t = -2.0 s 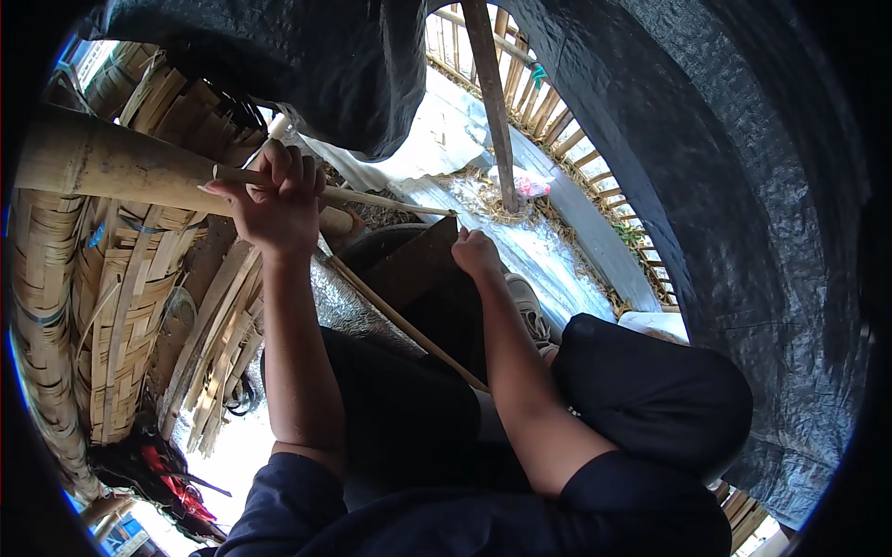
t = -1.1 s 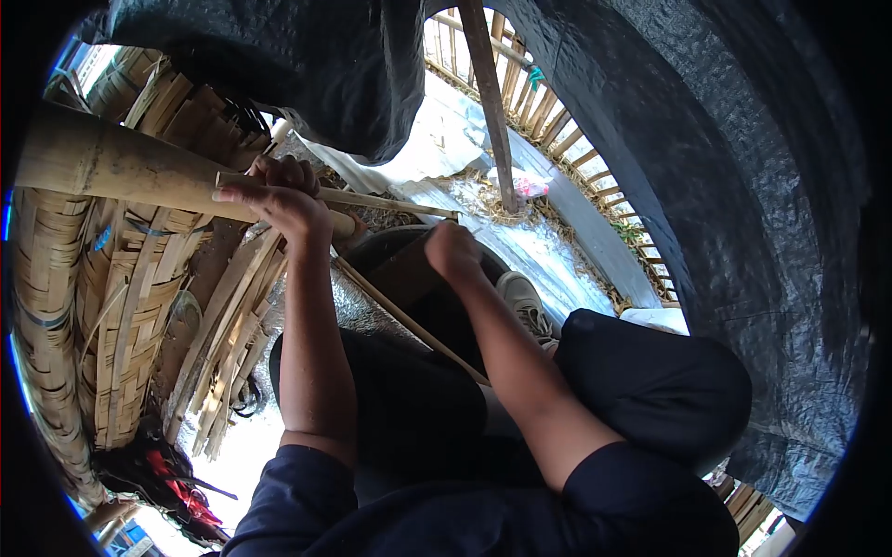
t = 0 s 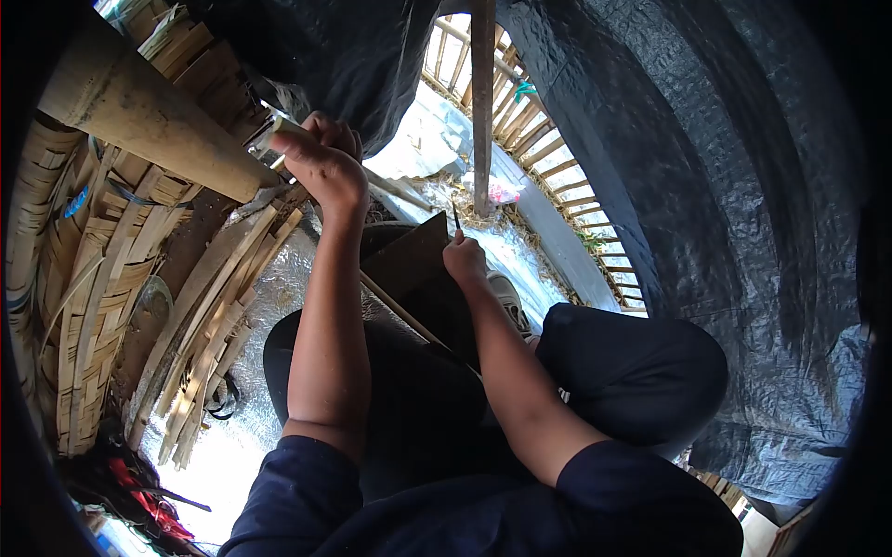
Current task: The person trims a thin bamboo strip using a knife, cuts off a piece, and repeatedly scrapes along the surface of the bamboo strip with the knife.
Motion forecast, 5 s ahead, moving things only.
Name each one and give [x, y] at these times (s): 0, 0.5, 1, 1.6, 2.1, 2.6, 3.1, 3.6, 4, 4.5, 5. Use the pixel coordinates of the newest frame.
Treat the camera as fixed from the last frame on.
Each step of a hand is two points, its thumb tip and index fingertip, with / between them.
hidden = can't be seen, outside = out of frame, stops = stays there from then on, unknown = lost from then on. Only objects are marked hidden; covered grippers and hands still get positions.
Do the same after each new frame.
thin bamboo strip: [371, 177] [388, 180] [398, 172] [381, 176] [378, 180] [379, 178] [377, 180] [381, 192] [376, 186] [380, 179] [382, 190]
knife with green handle: [459, 231] [460, 225] [454, 231] [450, 246] [446, 239] [446, 238] [447, 231] [446, 257] [451, 256] [445, 240] [449, 265]
left hand: [264, 140]/[324, 153] [285, 135]/[341, 155] [280, 127]/[338, 148] [260, 122]/[319, 143] [263, 130]/[319, 151] [272, 125]/[327, 149] [263, 125]/[321, 147] [265, 125]/[321, 152] [265, 119]/[318, 149] [275, 115]/[330, 146] [266, 126]/[325, 151]
right hand: [457, 229]/[459, 247] [461, 222]/[464, 229] [456, 234]/[459, 244] [444, 253]/[449, 252] [441, 248]/[446, 250] [442, 246]/[448, 249] [438, 244]/[444, 243] [441, 262]/[446, 271] [446, 259]/[450, 270] [440, 245]/[444, 256] [444, 270]/[449, 280]

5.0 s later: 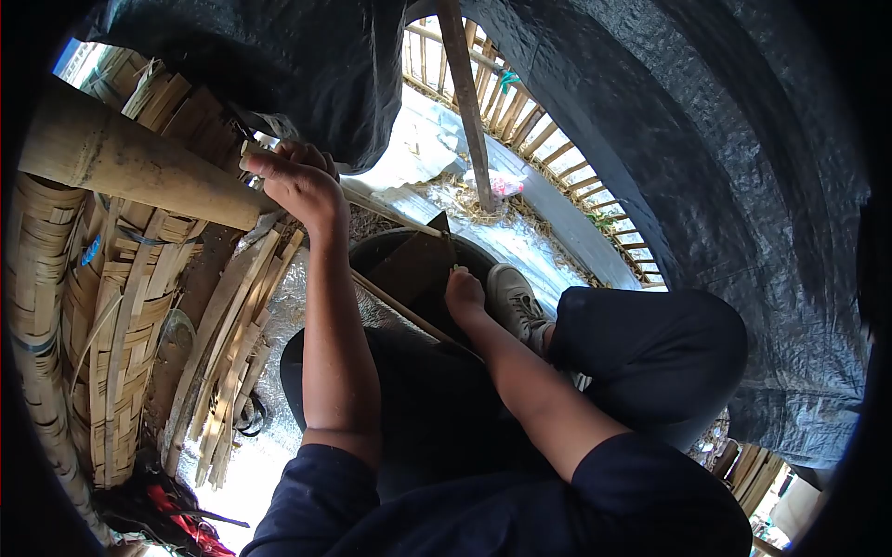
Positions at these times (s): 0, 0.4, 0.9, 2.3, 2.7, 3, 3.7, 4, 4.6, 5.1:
knife with green handle: [454, 263] [450, 252] [449, 239] [450, 242] [445, 233] [442, 229] [452, 250] stops
right hand: [450, 268]/[457, 278] [445, 257]/[451, 268] [442, 244]/[449, 255] [449, 245]/[456, 254] [442, 236]/[449, 245] [440, 234]/[448, 241] [446, 257]/[454, 264] [452, 261]/[457, 258] stops

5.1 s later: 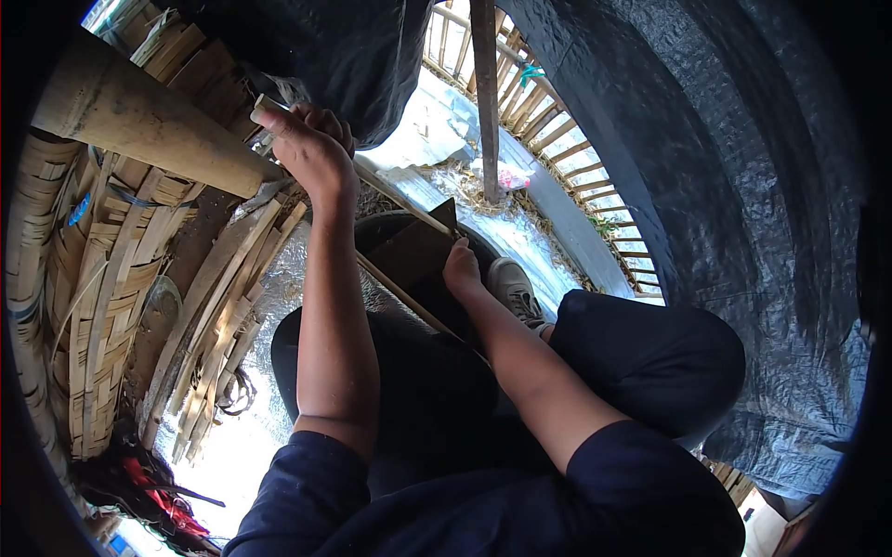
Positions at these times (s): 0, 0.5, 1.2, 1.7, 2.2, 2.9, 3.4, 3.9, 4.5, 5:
thin bamboo strip: [364, 174] [373, 175] [352, 178] [352, 176] [340, 165] [409, 136] [480, 122] [477, 154] [379, 212] [360, 225]
knife with green handle: [460, 238] [460, 239] [459, 241] [459, 242] [522, 63] [575, 140] [626, 110] [664, 107] [513, 145] [438, 225]
left hand: [252, 113]/[313, 138] [268, 109]/[327, 136] [231, 128]/[289, 144] [232, 122]/[289, 138] [189, 164]/[251, 152] [231, 143]/[283, 120] [407, 121]/[381, 90] [474, 156]/[474, 115] [445, 166]/[442, 172] [428, 165]/[426, 175]
right hand: [455, 255]/[460, 248] [456, 255]/[461, 247] [456, 246]/[462, 249] [457, 247]/[460, 252] [542, 88]/[560, 83] [551, 147]/[567, 149] [593, 118]/[604, 123] [631, 113]/[653, 121] [489, 156]/[500, 164] [452, 239]/[456, 228]

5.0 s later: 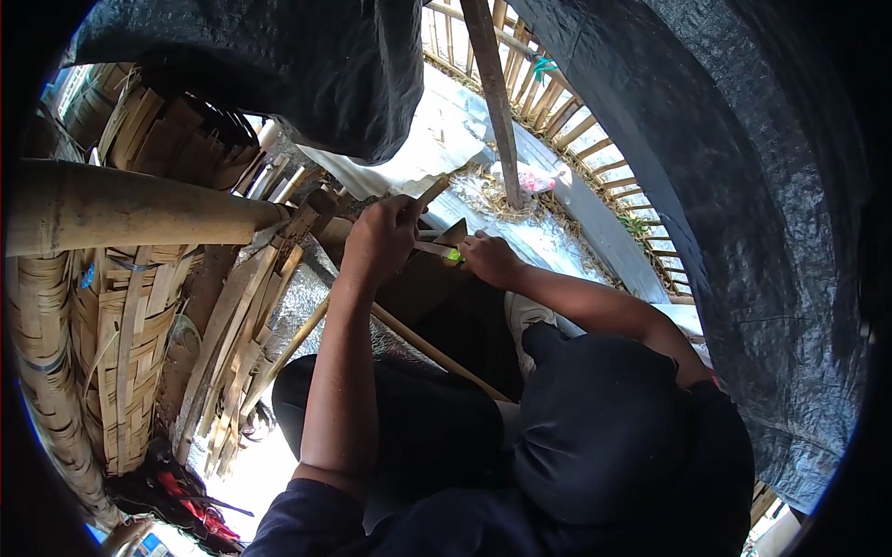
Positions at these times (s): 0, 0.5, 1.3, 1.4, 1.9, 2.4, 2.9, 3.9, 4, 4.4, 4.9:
thin bamboo strip: [348, 278] [350, 282] [365, 285] [365, 285] [360, 285] [356, 283] [359, 282] [357, 285] [358, 285] stops
left hand: [416, 206]/[418, 214] [422, 212]/[422, 217] [444, 224]/[446, 218] [443, 226]/[446, 219] [436, 216]/[440, 224] [436, 214]/[447, 222] [434, 219]/[447, 219] [443, 220]/[447, 232] [445, 218]/[449, 232] [459, 226]/[464, 237] [456, 219]/[458, 231]
right hand: [463, 266]/[467, 254] [461, 196]/[468, 187] [460, 211]/[476, 211] [463, 210]/[477, 211] [464, 210]/[472, 209] [468, 211]/[484, 208] [468, 207]/[467, 195] [472, 216]/[483, 217] [478, 215]/[490, 215] [487, 213]/[509, 216] [479, 211]/[487, 212]

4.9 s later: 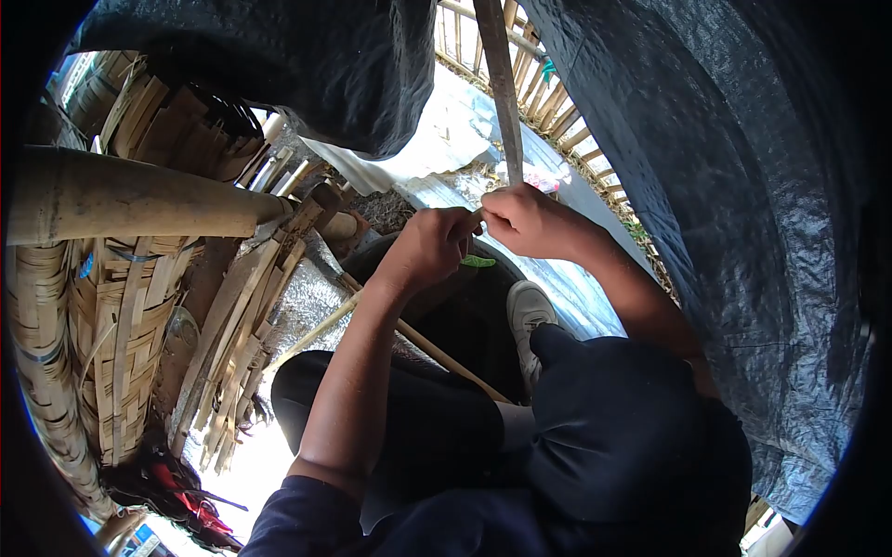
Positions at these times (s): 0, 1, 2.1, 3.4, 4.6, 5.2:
thin bamboo strip: [371, 287] [377, 291] [352, 286] [371, 274] [407, 131] [303, 215]
knife with green handle: [467, 259] [467, 259] [467, 259] [467, 259] [467, 259] [439, 255]
left hand: [467, 223]/[467, 235] [482, 223]/[483, 241] [432, 210]/[439, 222] [445, 229]/[444, 205] [324, 153]/[241, 165] [239, 181]/[226, 162]
right hand: [491, 216]/[498, 218] [511, 212]/[526, 227] [527, 230]/[531, 231] [493, 173]/[492, 185] [500, 209]/[513, 204] [467, 248]/[470, 219]

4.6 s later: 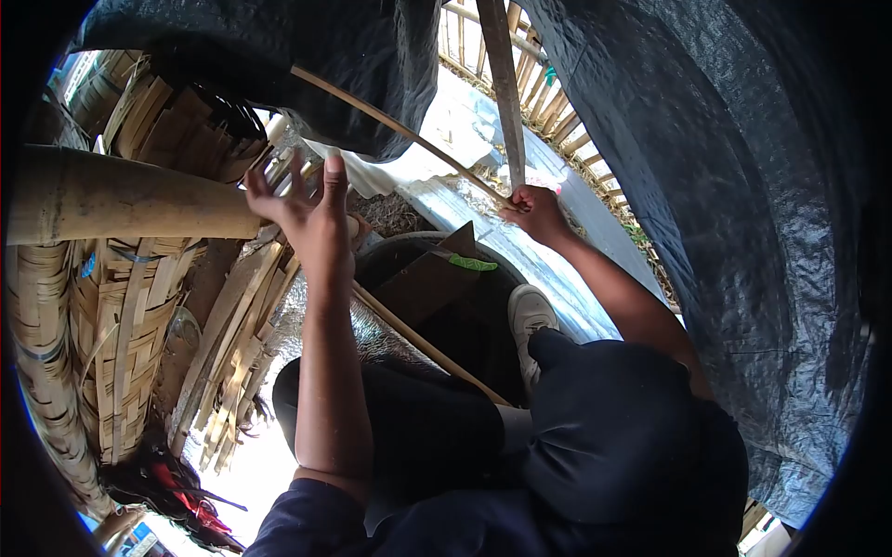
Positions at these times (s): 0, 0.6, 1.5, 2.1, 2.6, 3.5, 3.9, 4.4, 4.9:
thin bamboo strip: [411, 135] [308, 221] [283, 232] [325, 220] [377, 218] [403, 246] [402, 244] [383, 235] [377, 232]
knife with green handle: [454, 260] [453, 259] [512, 230] [539, 197] [453, 196] [449, 236] [449, 237] [446, 230] [453, 230]
left hand: [329, 158]/[245, 168] [244, 186]/[231, 166] [147, 253]/[167, 227] [197, 213]/[251, 196] [208, 218]/[318, 192] [236, 280]/[330, 259] [241, 287]/[334, 262] [221, 266]/[306, 246] [214, 261]/[296, 242]
right hand: [502, 214]/[516, 209] [469, 252]/[473, 224] [514, 241]/[519, 235] [539, 205]/[539, 206] [459, 206]/[454, 218] [454, 251]/[462, 246] [453, 252]/[462, 251] [453, 245]/[459, 243] [456, 244]/[464, 241]

